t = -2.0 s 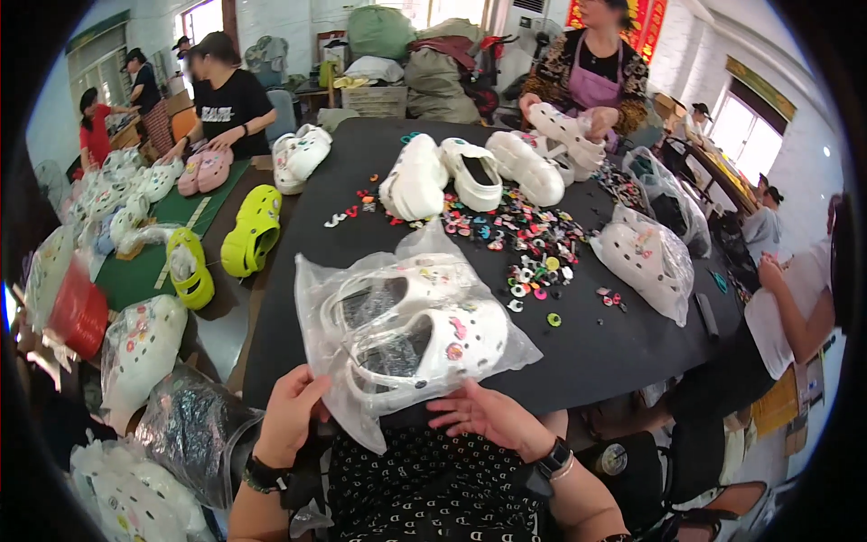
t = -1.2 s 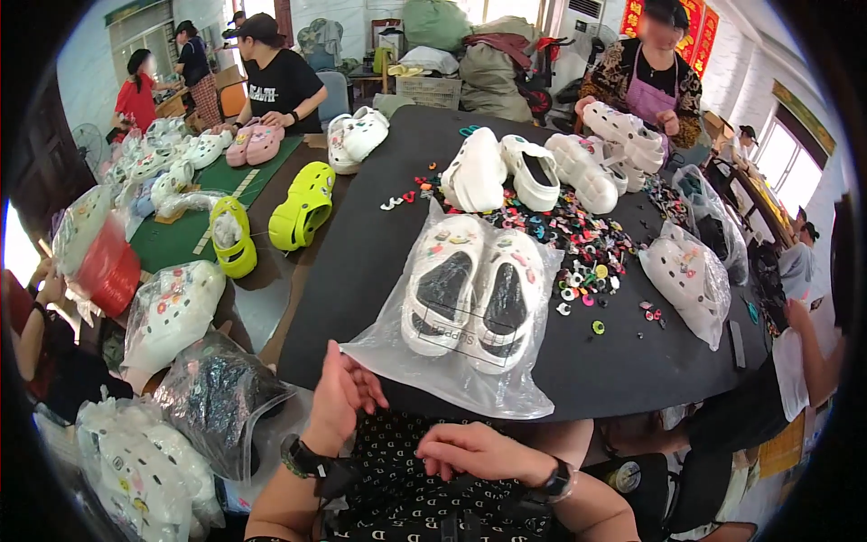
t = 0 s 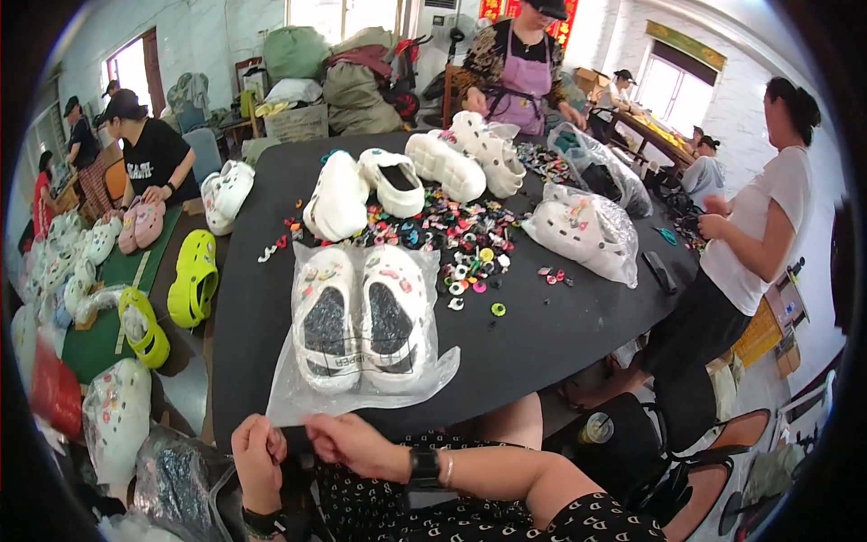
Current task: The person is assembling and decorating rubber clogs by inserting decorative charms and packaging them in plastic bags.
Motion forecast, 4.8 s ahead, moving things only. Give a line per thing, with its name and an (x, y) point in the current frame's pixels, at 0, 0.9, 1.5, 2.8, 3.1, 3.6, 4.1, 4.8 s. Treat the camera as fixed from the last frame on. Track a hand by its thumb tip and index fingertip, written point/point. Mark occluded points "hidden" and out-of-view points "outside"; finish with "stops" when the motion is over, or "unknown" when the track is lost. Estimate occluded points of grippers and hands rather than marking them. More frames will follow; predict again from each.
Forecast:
clear plastic bag: (360, 336) (354, 342) (376, 335) (366, 340) (369, 327) (376, 327) (360, 332) (394, 359)
white clog with multicolored charms: (327, 318) (327, 318) (327, 318) (327, 318) (327, 318) (327, 318) (321, 322) (359, 388)
white clog with pink charms: (396, 316) (396, 316) (396, 316) (396, 316) (396, 316) (401, 297) (389, 301) (406, 318)
left hand: (264, 417)/(269, 442) (223, 404)/(231, 419) (309, 406)/(308, 387) (328, 395)/(330, 386) (371, 400)/(371, 385) (382, 399)/(383, 384) (316, 341)/(311, 338) (258, 298)/(291, 291)
right hand: (308, 414)/(314, 436) (461, 402)/(459, 421) outside (344, 384)/(340, 339) (344, 351)/(343, 322) (345, 329)/(354, 293) (335, 315)/(364, 316) (417, 363)/(436, 353)

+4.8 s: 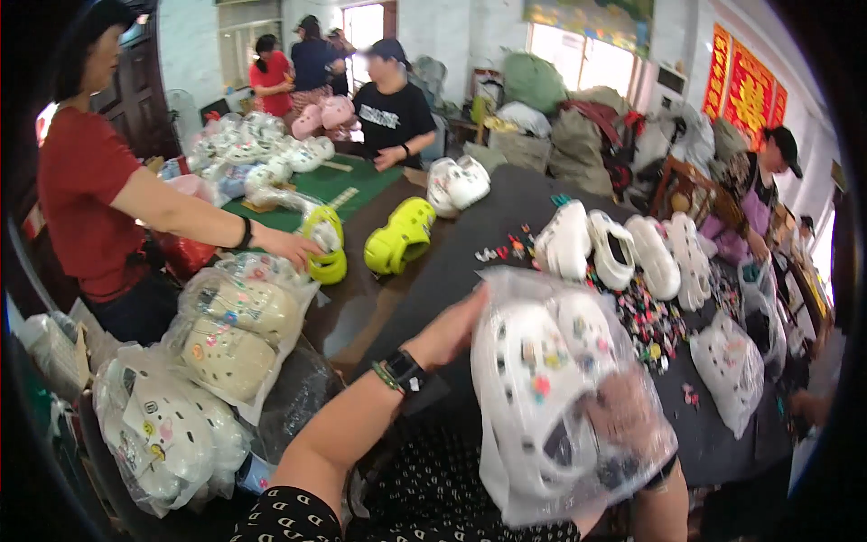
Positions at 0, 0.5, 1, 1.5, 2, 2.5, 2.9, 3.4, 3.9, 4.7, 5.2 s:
clear plastic bag: (566, 393) (577, 400) (469, 327) (473, 311) (457, 313) (464, 316) (435, 308) (445, 317) (451, 377) (574, 341) (531, 353)
white clog with multicolored charms: (531, 400) (525, 468) (580, 458) (554, 372) (540, 359) (536, 346) stops
white clog with pink charms: (596, 366) (591, 415) (634, 422) (606, 381) (594, 374) (608, 373) stops
left hand: (487, 286)/(511, 296) (545, 346)/(547, 363) (377, 238)/(386, 236) (430, 317)/(430, 301) (443, 351)/(437, 331) (449, 367)/(441, 341) (367, 306)/(362, 299) (354, 306)/(338, 313) (398, 422)/(385, 414) (515, 464)/(533, 417) (493, 385)/(498, 357)
right hand: (582, 405)/(598, 405) (607, 469)/(619, 468) (631, 474)/(640, 465) (595, 374)/(606, 388) (573, 374)/(575, 382) (597, 426)/(614, 403) (589, 436)/(616, 404) (500, 433)/(498, 369) (486, 413)/(525, 346) (539, 427)/(563, 388) (505, 447)/(504, 403)

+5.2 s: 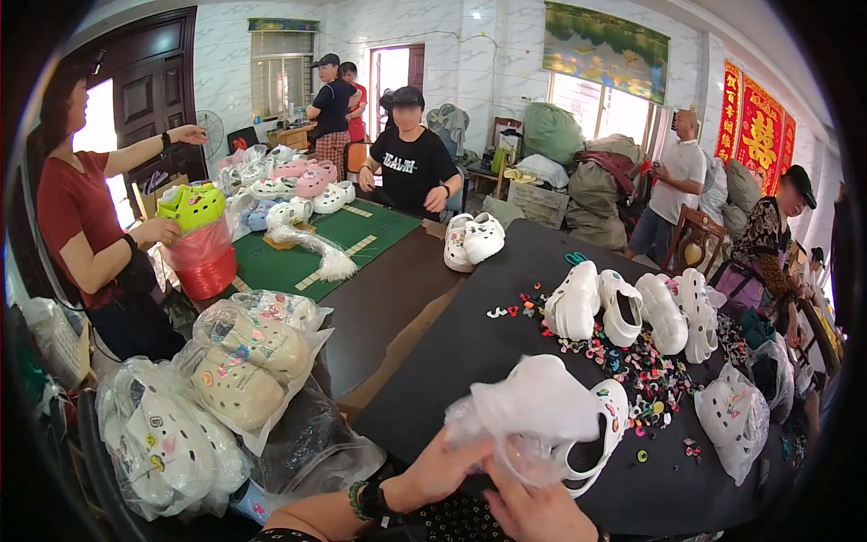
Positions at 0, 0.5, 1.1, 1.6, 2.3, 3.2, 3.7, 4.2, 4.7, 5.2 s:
clear plastic bag: (528, 413) (492, 479) (543, 446) (512, 440) (498, 420) (523, 474) (504, 489) (620, 401) (539, 426) (519, 423)
left hand: (490, 441)/(497, 415) (494, 494)/(514, 452) (513, 476)/(501, 418) (506, 446)/(502, 414) (498, 434)/(494, 397) (525, 493)/(542, 444) (490, 496)/(518, 471) (536, 447)/(545, 421) (518, 474)/(522, 447) (522, 462)/(524, 450)
right hand: (495, 498)/(497, 459) (518, 500)/(512, 468) (564, 462)/(568, 443) (518, 492)/(534, 450) (510, 496)/(511, 466) (529, 497)/(544, 473) (508, 512)/(526, 443) (631, 424)/(653, 403) (567, 430)/(574, 411) (536, 412)/(538, 398)

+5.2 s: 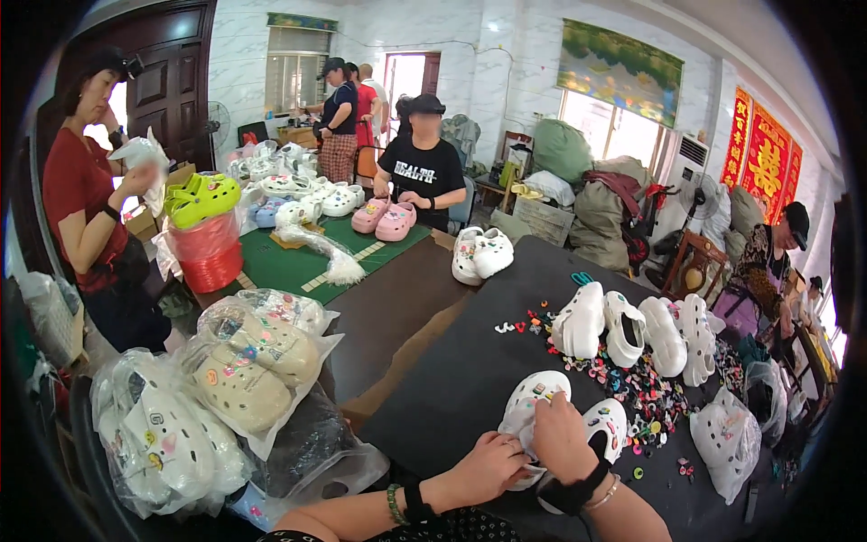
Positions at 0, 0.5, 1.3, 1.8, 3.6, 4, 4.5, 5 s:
clear plastic bag: (523, 436) (527, 422) (525, 421) (524, 420) (523, 409) (525, 417) (512, 417) (510, 417)
left hand: (525, 474)/(527, 463) (447, 286)/(447, 282) (366, 246)/(367, 244) (366, 248)/(363, 244) (404, 273)/(403, 276) (453, 330)/(454, 331) (468, 355)/(469, 355) (480, 378)/(483, 374)
right hand: (540, 427)/(543, 413) (548, 439)/(542, 392) (551, 426)/(549, 399) (544, 441)/(549, 412) (542, 435)/(533, 402) (545, 437)/(545, 417) (541, 418)/(526, 404) (537, 414)/(526, 400)

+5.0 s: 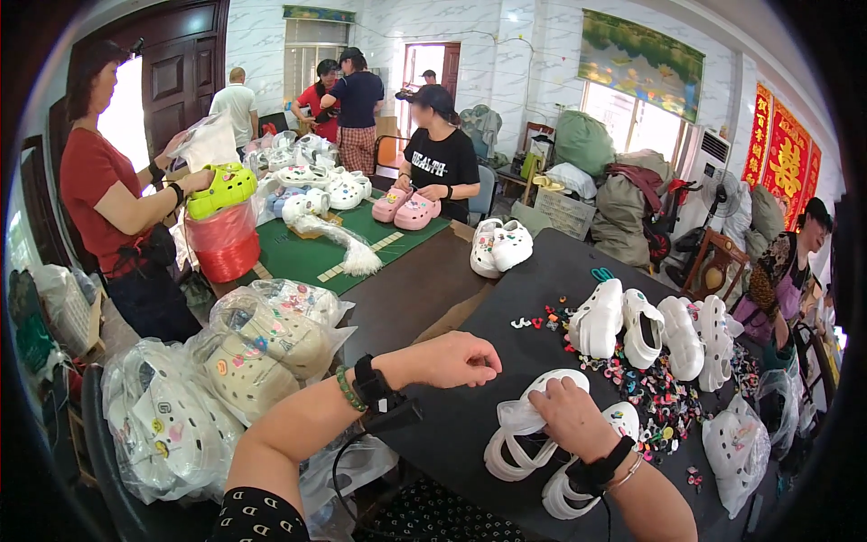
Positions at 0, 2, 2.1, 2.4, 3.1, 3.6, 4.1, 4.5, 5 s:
clear plastic bag: (522, 415) (526, 412) (529, 413) (542, 412) stops
left hand: (491, 376)/(495, 371) (490, 404)/(494, 394) (485, 396)/(490, 384) (420, 270)/(419, 265) (372, 223)/(352, 203) (380, 222)/(363, 205) (401, 233)/(392, 227) (410, 237)/(403, 220) (439, 266)/(439, 256)
right hand: (548, 415)/(538, 400) (549, 432)/(534, 392) (549, 435)/(534, 391) (581, 446)/(583, 409) (634, 491)/(638, 481) (605, 506)/(610, 496) (598, 506)/(603, 497) stops

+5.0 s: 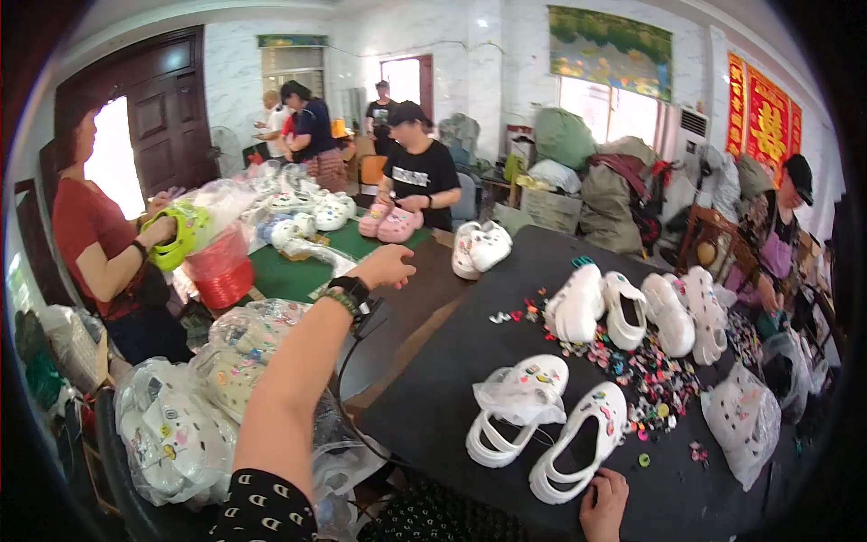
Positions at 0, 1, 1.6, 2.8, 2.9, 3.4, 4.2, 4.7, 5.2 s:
clear plastic bag: (518, 397) (497, 392) (518, 374) (516, 354) stops
white clog with multicolored charms: (518, 411) (526, 388) (555, 378) (531, 384) stops
white clog with pink charms: (580, 442) (580, 442) (553, 436) (487, 429) (501, 438) stops
small dark shoe charm: hidden hidden hidden (618, 431) (610, 431) (534, 449) stops
left hand: (409, 270)/(409, 262) (554, 441)/(521, 414) (528, 417)/(536, 404) (498, 421)/(485, 416) (517, 434)/(508, 428) (527, 434)/(526, 435) (526, 444)/(522, 445) stops
right hand: (592, 491)/(597, 480) (582, 490)/(588, 479) (583, 489)/(586, 481) (618, 435)/(624, 433) (611, 434)/(615, 430) (539, 455)/(540, 446) (538, 451)/(549, 418) (540, 452)/(544, 447) (538, 452)/(556, 425)

